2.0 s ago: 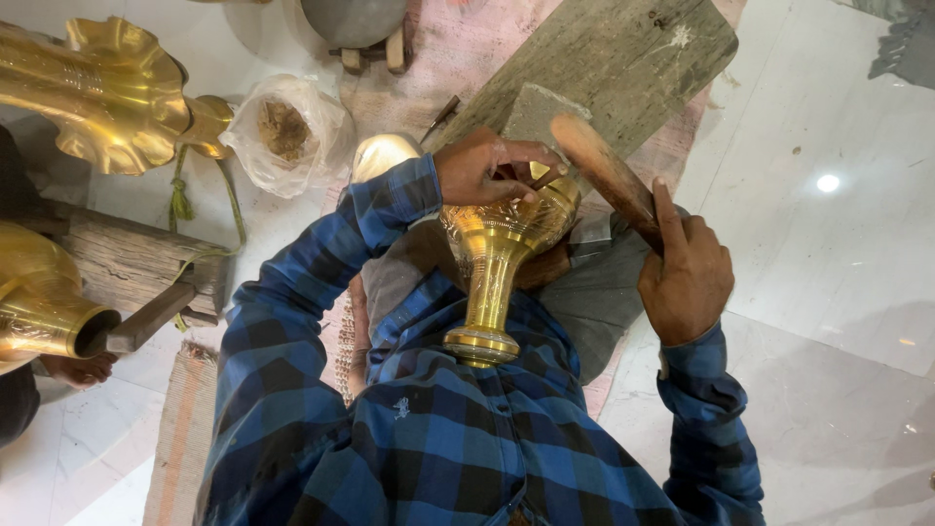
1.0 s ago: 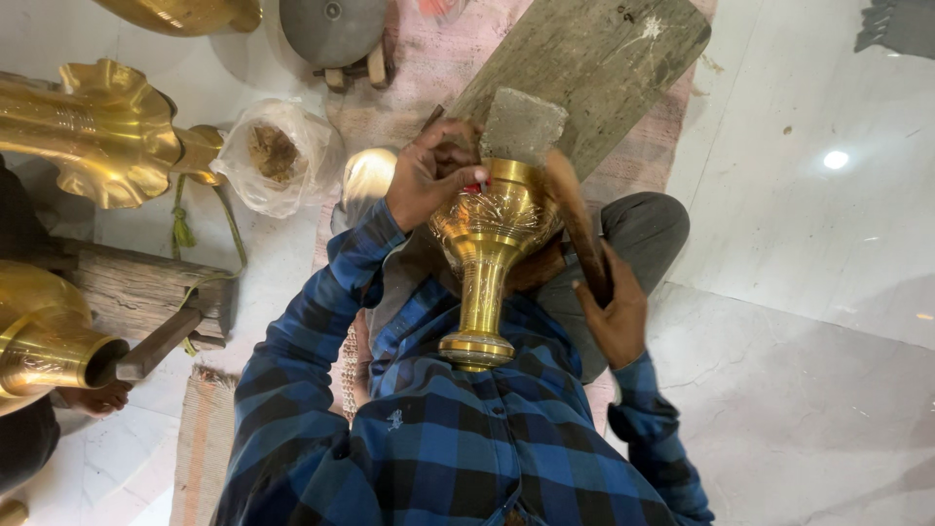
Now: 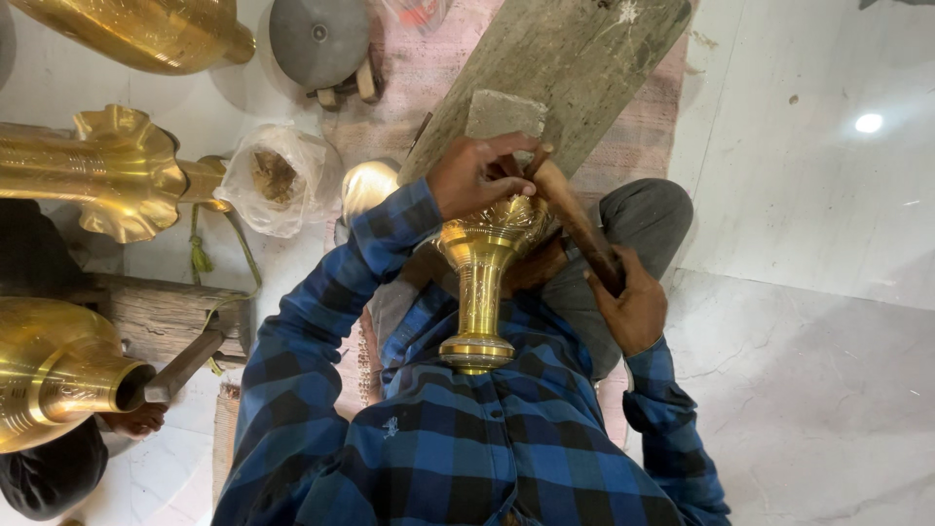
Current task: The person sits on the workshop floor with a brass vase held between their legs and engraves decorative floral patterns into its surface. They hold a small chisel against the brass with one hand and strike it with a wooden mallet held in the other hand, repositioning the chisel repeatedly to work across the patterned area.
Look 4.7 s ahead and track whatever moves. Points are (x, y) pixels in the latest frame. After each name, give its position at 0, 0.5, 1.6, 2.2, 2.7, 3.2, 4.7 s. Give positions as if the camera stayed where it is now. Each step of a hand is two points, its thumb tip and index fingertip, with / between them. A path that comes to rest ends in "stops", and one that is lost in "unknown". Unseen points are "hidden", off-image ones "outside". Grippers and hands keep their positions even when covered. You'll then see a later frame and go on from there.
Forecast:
wooden mallet: (579, 225) (683, 125) (606, 189) (581, 144) (596, 130) (594, 200) (604, 176)
small metal chisel: (535, 165) (540, 170) (506, 155) (501, 162) (501, 160) (491, 153) (523, 184)
left hand: (529, 190)/(545, 145) (531, 191)/(553, 142) (506, 173)/(521, 134) (499, 183)/(511, 138) (500, 183)/(506, 141) (491, 172)/(498, 126) (507, 196)/(535, 169)
right hand: (586, 272)/(611, 251) (634, 209)/(648, 206) (630, 235)/(647, 215) (630, 169)/(643, 148) (627, 177)/(642, 156) (614, 246)/(636, 232) (636, 226)/(649, 202)

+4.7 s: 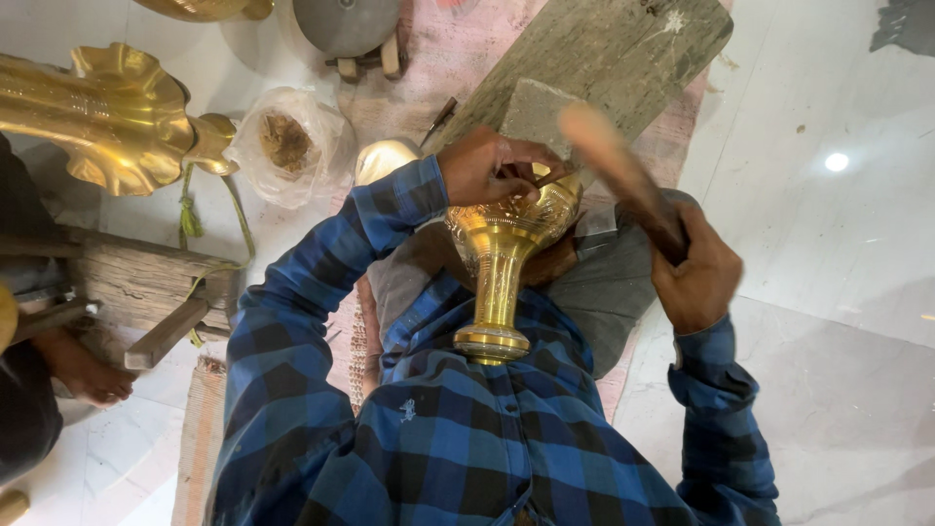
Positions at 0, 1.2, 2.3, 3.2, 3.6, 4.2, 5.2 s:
wooden mallet: (625, 181) (602, 216) (695, 154) (588, 212) (596, 188) (711, 246) (640, 220)
small metal chisel: (546, 180) (567, 178) (565, 178) (523, 161) (513, 147) (434, 137) (455, 155)
left hand: (529, 191)/(561, 166) (554, 196)/(586, 155) (553, 200)/(580, 155) (525, 174)/(537, 129) (517, 152)/(520, 113) (440, 138)/(435, 114) (458, 158)/(455, 126)
right hand: (651, 234)/(667, 211) (600, 265)/(624, 264) (654, 215)/(671, 210) (607, 258)/(625, 249) (626, 232)/(646, 221) (628, 252)/(630, 262) (574, 263)/(588, 261)

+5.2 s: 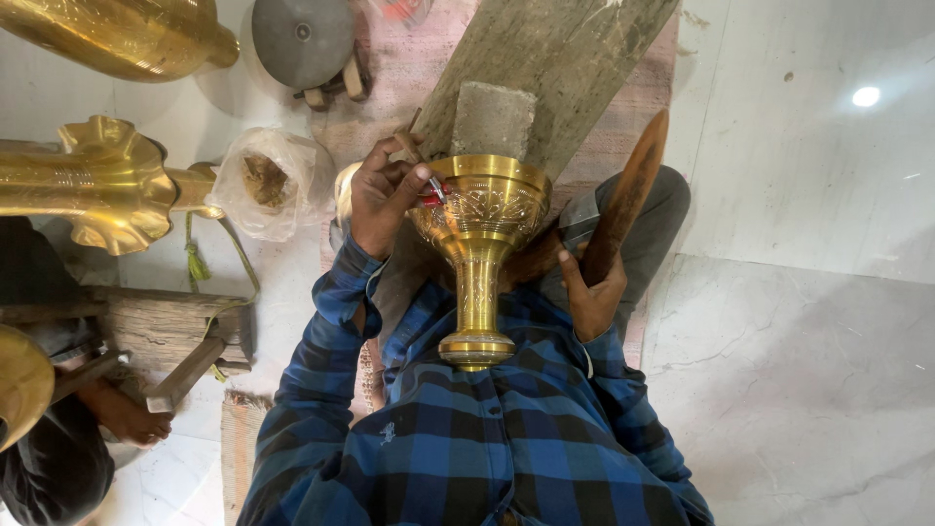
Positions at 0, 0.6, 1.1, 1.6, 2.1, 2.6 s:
wooden mallet: (625, 200) (575, 223) (575, 221) (581, 216) (575, 217) (582, 207)
small metal chisel: (422, 167) (456, 167) (409, 158) (387, 176) (427, 175) (505, 194)
left hand: (425, 169)/(418, 138) (460, 176)/(453, 138) (416, 166)/(400, 130) (398, 186)/(380, 157) (436, 187)/(421, 151) (506, 211)/(508, 171)
right hand: (564, 253)/(579, 249) (557, 271)/(580, 267) (566, 270)/(588, 266) (566, 269)/(587, 265) (563, 269)/(583, 245) (587, 262)/(615, 216)

